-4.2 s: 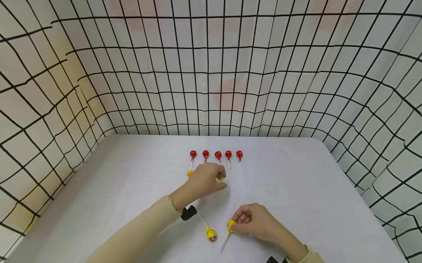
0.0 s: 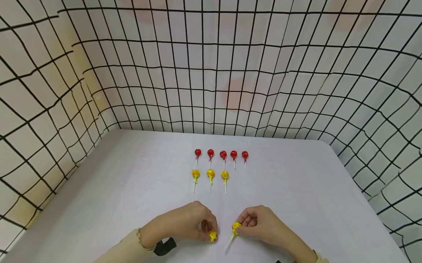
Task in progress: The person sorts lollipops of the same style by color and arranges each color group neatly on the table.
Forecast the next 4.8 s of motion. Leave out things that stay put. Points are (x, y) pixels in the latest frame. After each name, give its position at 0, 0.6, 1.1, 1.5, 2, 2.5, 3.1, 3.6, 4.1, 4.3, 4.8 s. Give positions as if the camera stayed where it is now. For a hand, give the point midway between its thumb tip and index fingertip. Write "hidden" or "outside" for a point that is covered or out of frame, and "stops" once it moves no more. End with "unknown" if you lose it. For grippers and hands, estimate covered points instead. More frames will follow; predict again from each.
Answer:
yellow lollipop: (235, 231) (242, 224) (245, 211) (246, 196) (242, 183) (237, 178) stops
right hand: (241, 228) (247, 221) (248, 207) (249, 193) (244, 181) (240, 175) stops

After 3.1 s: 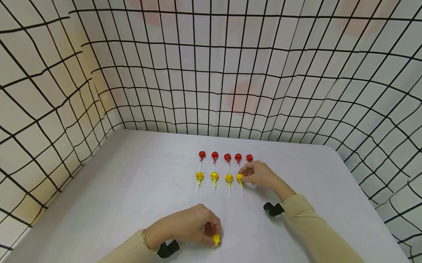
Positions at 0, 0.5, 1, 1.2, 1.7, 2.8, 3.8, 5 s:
yellow lollipop: (216, 239) (216, 239) (216, 239) (216, 239) (216, 239) (217, 240) (223, 228) (246, 184)
left hand: (219, 241) (219, 241) (219, 241) (219, 241) (219, 241) (221, 242) (227, 231) (249, 183)
right hand: (243, 178) (243, 177) (241, 176) (242, 177) (242, 177) (251, 178) (270, 212) (275, 219)

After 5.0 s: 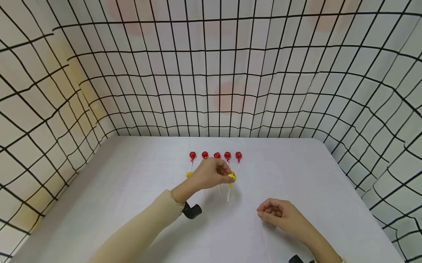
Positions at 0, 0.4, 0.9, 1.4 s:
yellow lollipop: (231, 180) (239, 172) (244, 171) hidden
left hand: (234, 179) (241, 170) (246, 168) unknown

